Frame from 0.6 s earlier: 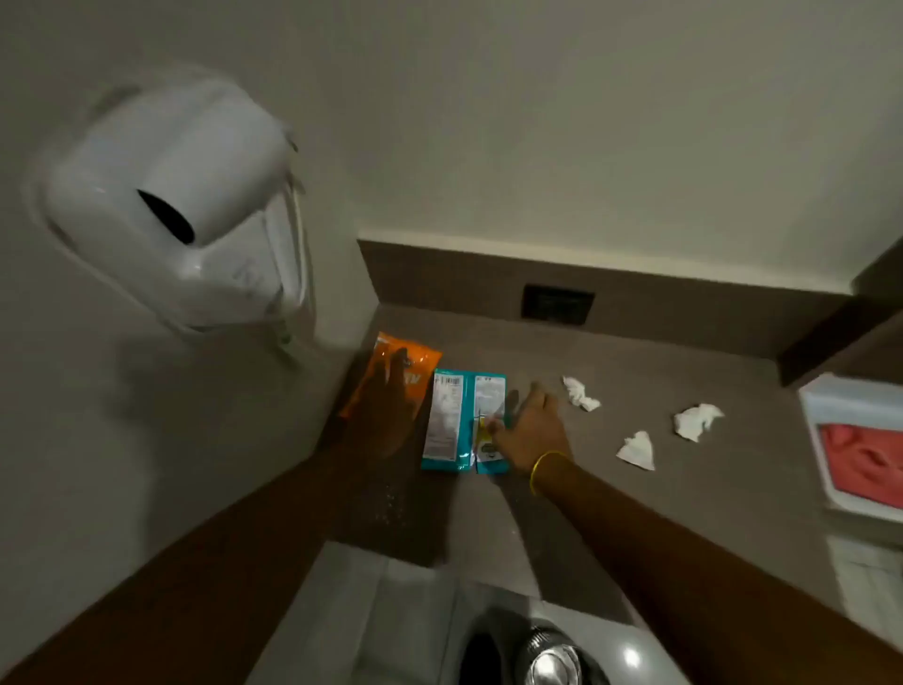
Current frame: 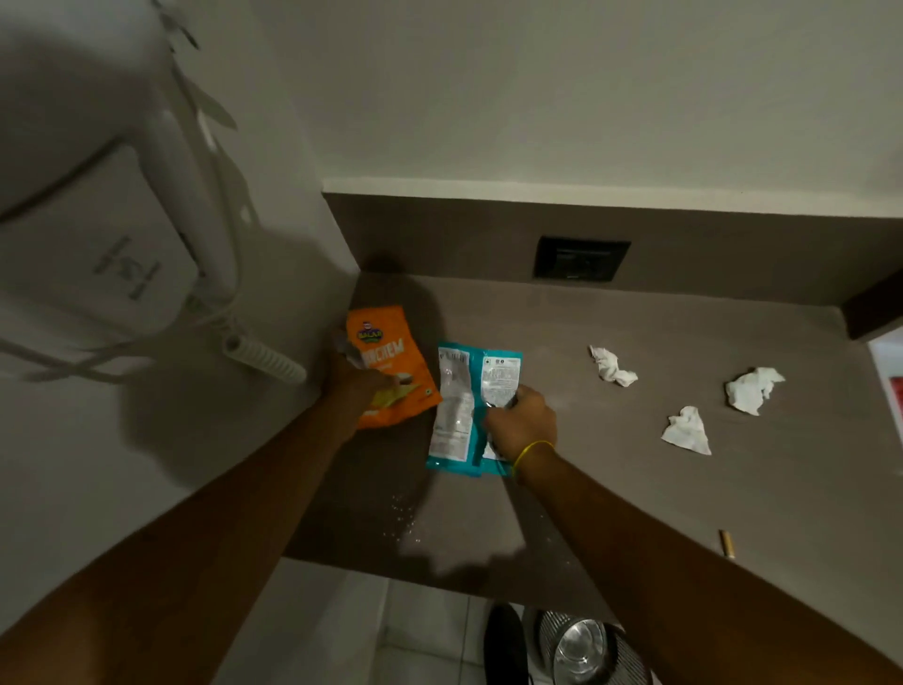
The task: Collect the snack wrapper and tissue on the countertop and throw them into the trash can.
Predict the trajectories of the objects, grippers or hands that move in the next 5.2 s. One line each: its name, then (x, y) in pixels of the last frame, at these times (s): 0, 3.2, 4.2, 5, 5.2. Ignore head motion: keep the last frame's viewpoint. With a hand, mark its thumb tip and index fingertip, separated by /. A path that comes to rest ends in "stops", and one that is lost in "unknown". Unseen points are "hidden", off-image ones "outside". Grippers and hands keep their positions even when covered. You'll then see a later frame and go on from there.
orange snack wrapper: (391, 364) hidden hidden (623, 679) (623, 679)
teal snack wrapper: (474, 408) hidden hidden outside outside
twisted white tissue: (611, 367) (611, 367) (627, 419) (797, 657) outside
triangular white tissue: (687, 431) (687, 431) (699, 434) (807, 657) outside
crumpled white tissue: (752, 390) (752, 390) (743, 428) outside outside
left hand: (403, 381)/(363, 350) (754, 610)/(734, 558) (701, 440)/(707, 392) (811, 677)/(808, 661) outside

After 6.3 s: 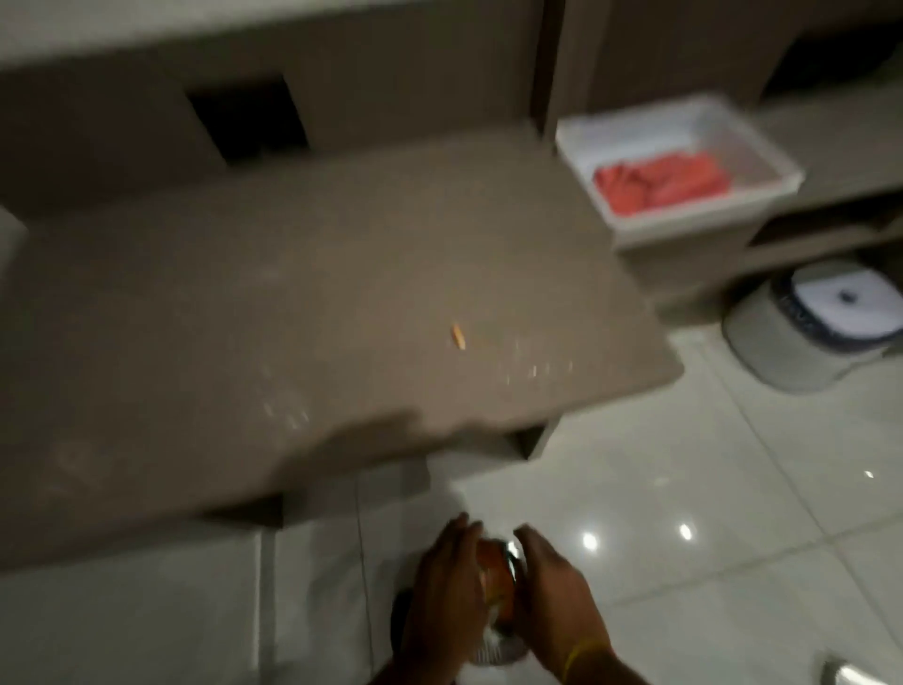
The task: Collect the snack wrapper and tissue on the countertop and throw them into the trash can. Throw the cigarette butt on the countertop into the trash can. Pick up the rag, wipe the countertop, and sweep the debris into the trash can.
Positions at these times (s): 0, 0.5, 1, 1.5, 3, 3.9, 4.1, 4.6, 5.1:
cigarette butt: (459, 336) (462, 327) (466, 318) (538, 589) hidden hidden hidden hidden hidden
red rag: (660, 182) (660, 182) (660, 182) (660, 182) (673, 190) (702, 171) (787, 240) (674, 613) (566, 631)
left hand: (485, 581)/(476, 532) (437, 429)/(434, 372) (469, 421)/(459, 367) (538, 450)/(563, 362) (664, 171)/(664, 164) (694, 110)/(704, 104) (714, 169)/(738, 153) (623, 595)/(621, 569) (493, 616)/(449, 592)
right hand: (505, 586)/(513, 538) (442, 323)/(458, 323) (483, 322)/(470, 321) (538, 598)/(524, 592) (717, 170)/(710, 168) (734, 145)/(730, 124) (794, 189)/(774, 166) (684, 593)/(658, 579) (557, 619)/(539, 606)

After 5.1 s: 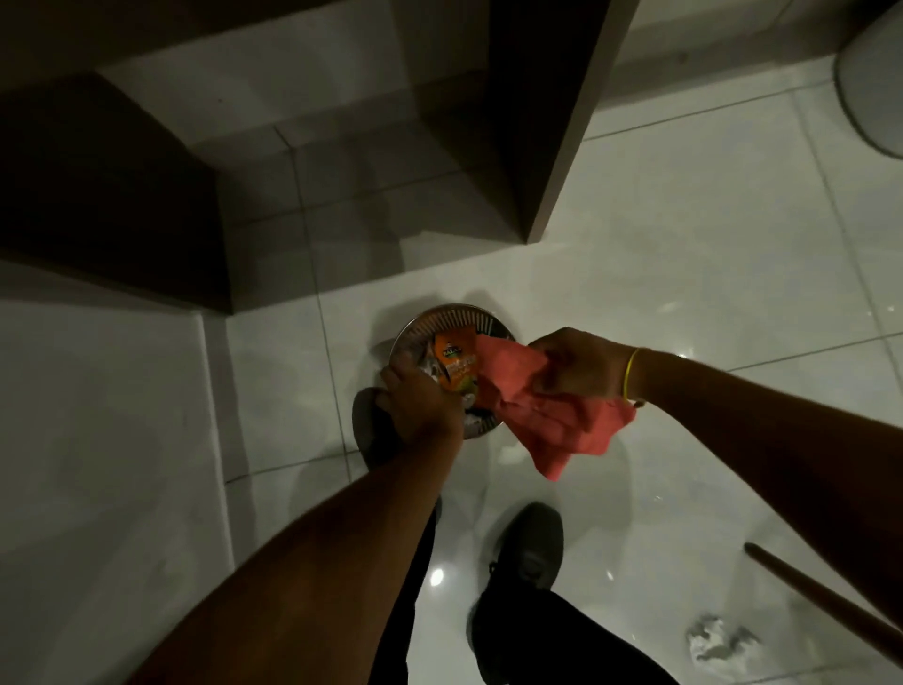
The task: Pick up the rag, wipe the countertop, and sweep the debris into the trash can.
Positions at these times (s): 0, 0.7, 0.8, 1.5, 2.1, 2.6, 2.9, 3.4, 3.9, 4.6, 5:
red rag: (550, 407) hidden hidden hidden hidden hidden hidden hidden hidden hidden (66, 279)
round metal trash can: (456, 367) (425, 332) (417, 281) (397, 105) (372, 131) outside outside outside outside outside (271, 352)
left hand: (460, 388)/(406, 361) (342, 367)/(352, 365) (341, 439)/(347, 434) (253, 191)/(267, 224) (214, 174)/(253, 255) outside outside outside outside outside (233, 411)/(247, 408)
right hand: (540, 387)/(518, 374) outside unknown

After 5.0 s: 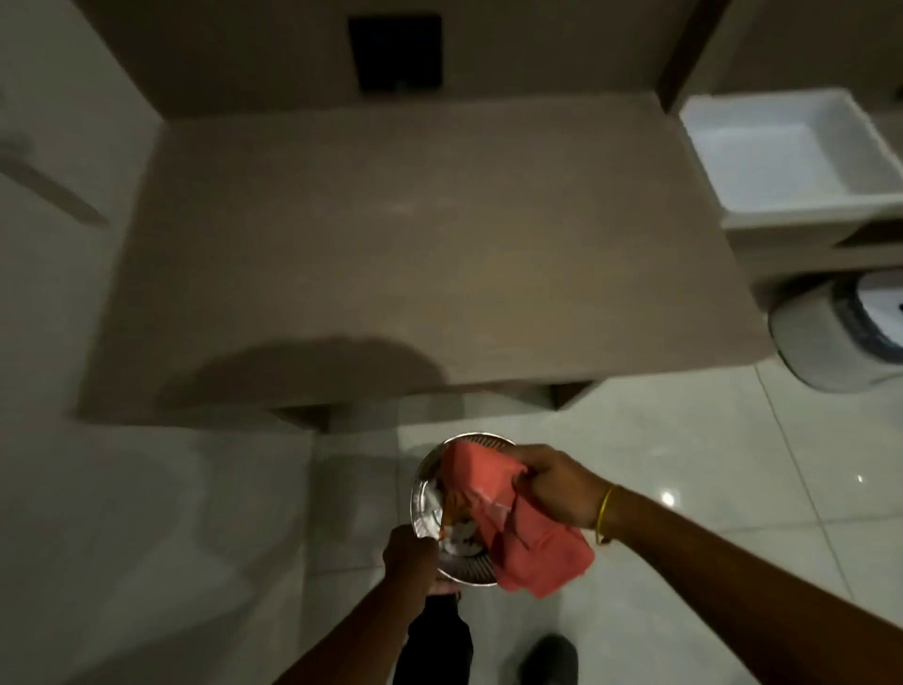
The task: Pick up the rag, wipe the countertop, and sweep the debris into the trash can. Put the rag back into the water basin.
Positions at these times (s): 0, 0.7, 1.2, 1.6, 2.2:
red rag: (514, 520) (552, 548) (608, 551) (890, 443) (832, 163)
round metal trash can: (468, 511) (523, 525) (555, 553) hidden hidden
left hand: (449, 542)/(448, 539) (505, 537)/(507, 538) (584, 478)/(574, 471) (866, 364)/(810, 372) (817, 123)/(763, 123)
right hand: (526, 486)/(479, 469) (559, 548)/(543, 522) (611, 539)/(587, 515) outside/(877, 367) (871, 135)/(862, 112)

